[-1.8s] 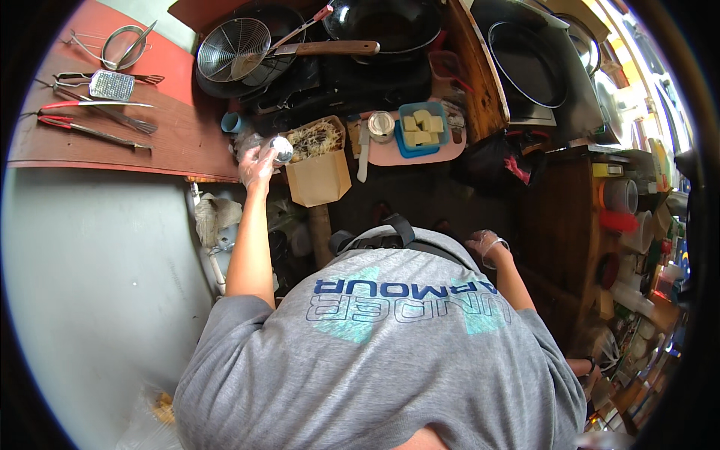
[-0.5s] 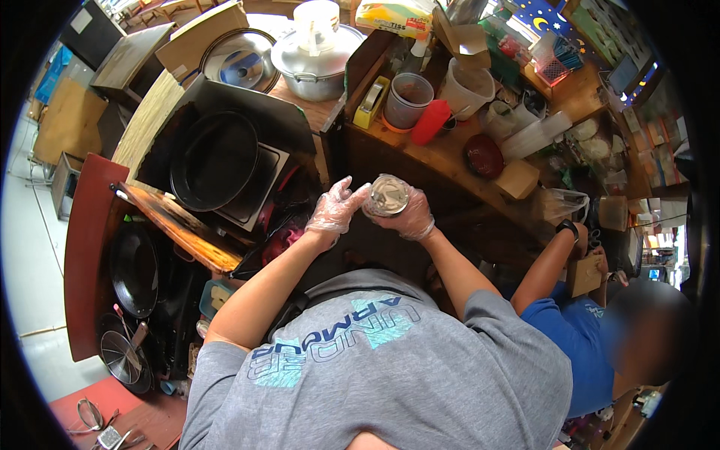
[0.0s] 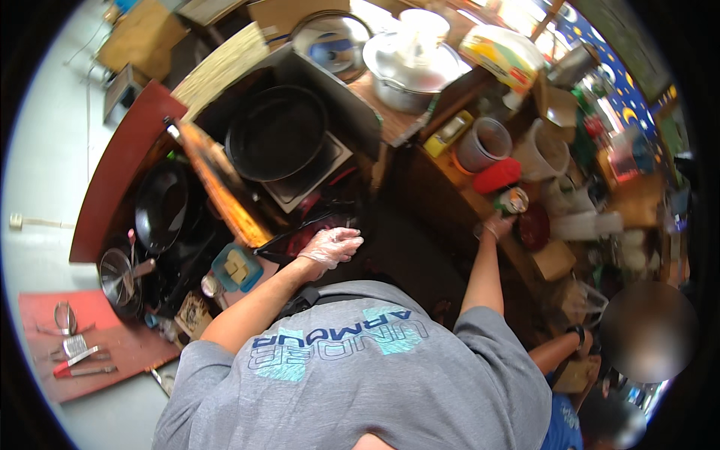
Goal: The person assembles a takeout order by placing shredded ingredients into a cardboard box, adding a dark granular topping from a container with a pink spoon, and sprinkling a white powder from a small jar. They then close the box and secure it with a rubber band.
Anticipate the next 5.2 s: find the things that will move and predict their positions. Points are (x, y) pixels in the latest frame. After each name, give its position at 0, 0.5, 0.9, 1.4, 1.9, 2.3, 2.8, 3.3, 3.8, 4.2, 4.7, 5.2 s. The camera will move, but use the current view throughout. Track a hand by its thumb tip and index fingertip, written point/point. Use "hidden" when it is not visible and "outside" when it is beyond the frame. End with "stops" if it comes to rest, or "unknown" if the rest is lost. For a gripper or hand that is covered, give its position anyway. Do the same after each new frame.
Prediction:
clear plastic gloves: hidden hidden hidden hidden (203, 293) (200, 292) (232, 262) (250, 218) (236, 219) stops
left hand: (360, 242)/(359, 235) (278, 300)/(272, 279) (192, 346)/(193, 342) (189, 338)/(181, 328) (218, 330)/(205, 311) (221, 309)/(208, 294) (223, 275)/(226, 267) (254, 224)/(250, 216) (252, 295)/(250, 299) (289, 357)/(303, 358) (264, 367)/(288, 357) (250, 394)/(256, 396)
right hand: (499, 207)/(516, 211) (314, 284)/(287, 273) (216, 342)/(208, 335) (208, 326)/(199, 319) (212, 263)/(212, 264) (209, 291)/(206, 289) (277, 281)/(270, 275) (371, 303)/(381, 290) (415, 292)/(419, 291) (419, 293)/(423, 297) (373, 282)/(376, 297) (328, 336)/(340, 332)

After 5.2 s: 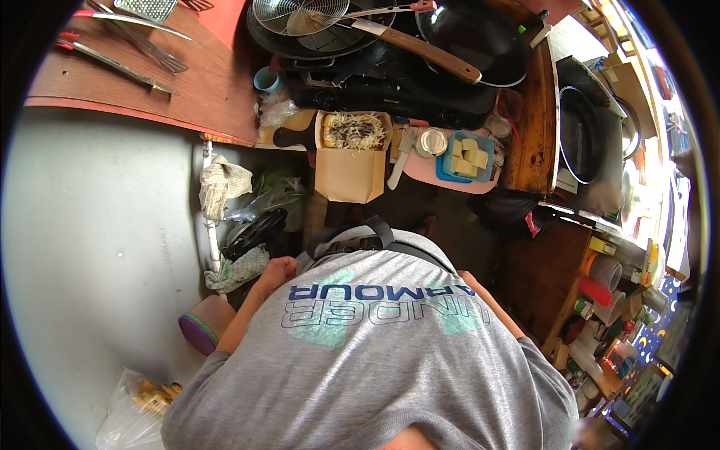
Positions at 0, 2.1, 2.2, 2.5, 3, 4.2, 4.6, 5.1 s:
brown cardboard takeout box: (352, 155) (352, 133) (352, 133) (351, 133) (349, 135) (353, 147) stops
left hand: (297, 257)/(299, 263) (323, 130)/(321, 123) (324, 129)/(321, 123) (321, 121)/(324, 119) (329, 119)/(331, 116) (331, 126)/(334, 124) stops
right hand: (444, 274)/(447, 277) (382, 145)/(395, 137) (382, 144)/(395, 136) (377, 139)/(389, 129) (371, 137)/(382, 127) (371, 123)/(367, 132) (383, 128)/(374, 131) (385, 129)/(382, 134)

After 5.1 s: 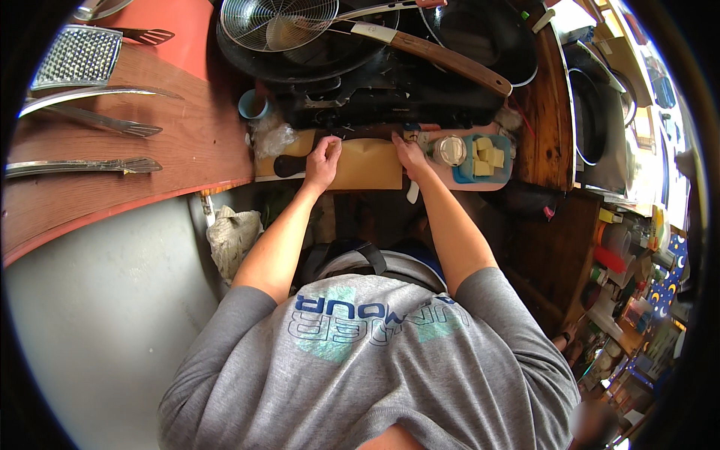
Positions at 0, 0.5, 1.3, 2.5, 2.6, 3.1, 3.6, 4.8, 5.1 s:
brown cardboard takeout box: (366, 164) (353, 166) (358, 170) (362, 171) (361, 170) (353, 164) (441, 228) (592, 324) (617, 307)
left hand: (340, 143)/(338, 140) (340, 144)/(338, 139) (362, 158)/(356, 141) (364, 159)/(360, 142) (365, 155)/(359, 135) (332, 145)/(328, 140) (418, 186)/(425, 165) (610, 309)/(604, 311) (633, 291)/(630, 294)
right hand: (392, 135)/(387, 141) (356, 191)/(361, 139) (357, 183)/(367, 143) (379, 186)/(377, 145) (378, 192)/(375, 144) (375, 190)/(376, 144) (472, 207)/(463, 218) (590, 343)/(587, 340) (623, 342)/(619, 341)

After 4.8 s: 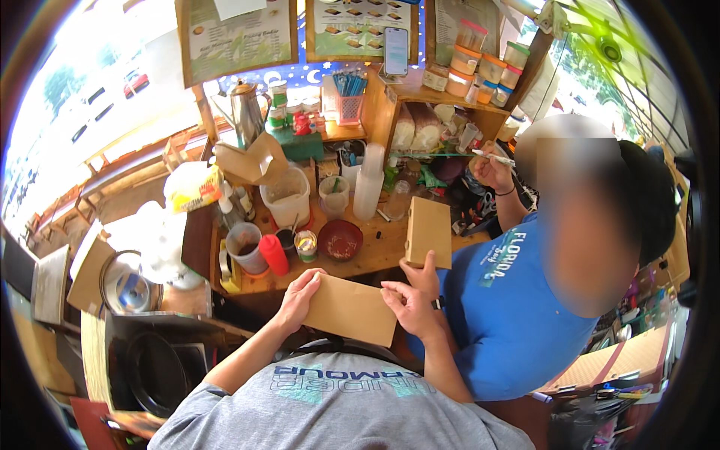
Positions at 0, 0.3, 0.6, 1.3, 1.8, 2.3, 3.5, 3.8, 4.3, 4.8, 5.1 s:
brown cardboard takeout box: (350, 309) (311, 255) (286, 235) (287, 226) (284, 208) (310, 211) (330, 237) (346, 236) (345, 237) (335, 230) (340, 235)
yellow rubber band: hidden hidden hidden hidden hidden hidden (417, 208) (338, 207) (330, 215) (325, 197) (330, 200)
left hand: (319, 277)/(328, 277) (276, 224)/(286, 224) (246, 213)/(255, 210) (244, 213)/(254, 211) (240, 195)/(251, 192) (270, 191)/(279, 191) (299, 211)/(306, 214) (319, 210)/(327, 214) (327, 220)/(325, 208) (311, 187)/(310, 182) (318, 192)/(319, 194)
right hand: (383, 292)/(384, 286) (365, 194)/(371, 192) (410, 91)/(415, 93) (448, 72)/(453, 72) (442, 67)/(451, 66) (445, 53)/(446, 54) (414, 206)/(419, 211) (341, 215)/(342, 222) (332, 223)/(336, 229) (332, 214)/(333, 218) (340, 230)/(353, 220)

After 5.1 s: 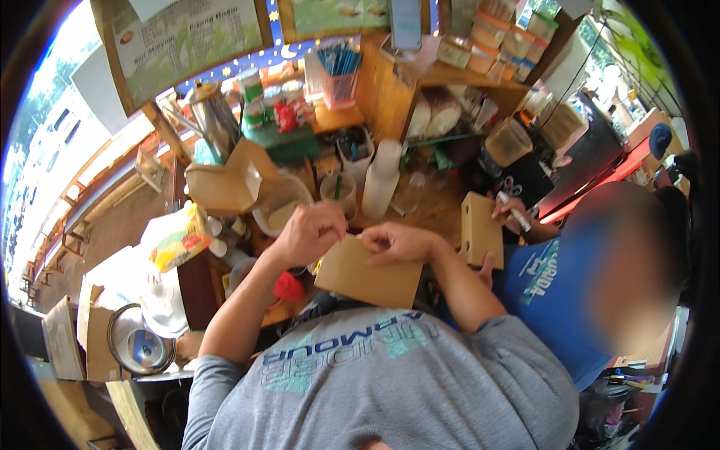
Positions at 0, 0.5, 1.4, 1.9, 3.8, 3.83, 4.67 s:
brown cardboard takeout box: (369, 273) (372, 283) (375, 281) (376, 266) (366, 201) (364, 201) (344, 212)
yellow rubber band: (351, 235) (352, 237) (358, 278) (371, 260) (355, 193) (353, 194) (340, 210)
left hand: (336, 233)/(337, 235) (337, 272)/(330, 240) (349, 315)/(348, 291) (361, 283)/(355, 269) (330, 224)/(319, 203) (333, 225)/(324, 205) (332, 233)/(332, 209)
right hand: (368, 267)/(380, 252) (370, 283)/(379, 259) (378, 276)/(390, 261) (379, 257)/(399, 246) (377, 183)/(405, 197) (374, 184)/(402, 199) (368, 204)/(366, 192)

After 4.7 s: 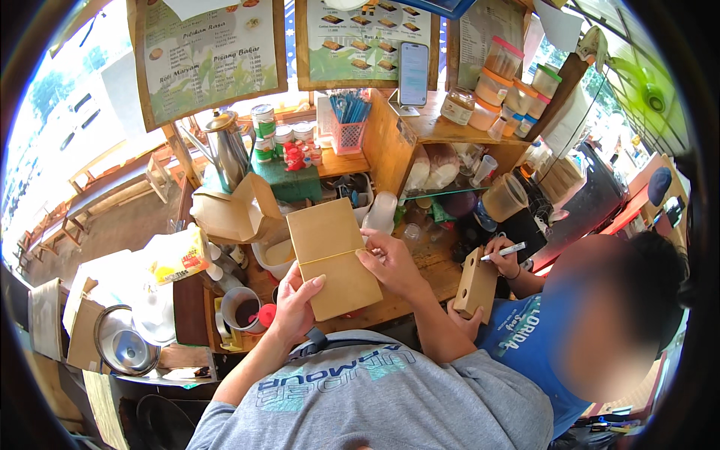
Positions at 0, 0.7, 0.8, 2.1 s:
brown cardboard takeout box: (334, 259) (341, 262) (341, 262) (422, 239)
yellow rubber band: (331, 256) (338, 257) (338, 257) (421, 239)
left hand: (320, 277)/(323, 255) (324, 275)/(329, 254) (323, 273)/(330, 255) (392, 165)/(389, 152)
right hand: (357, 253)/(358, 242) (366, 256)/(347, 258) (366, 257)/(348, 259) (441, 248)/(428, 242)

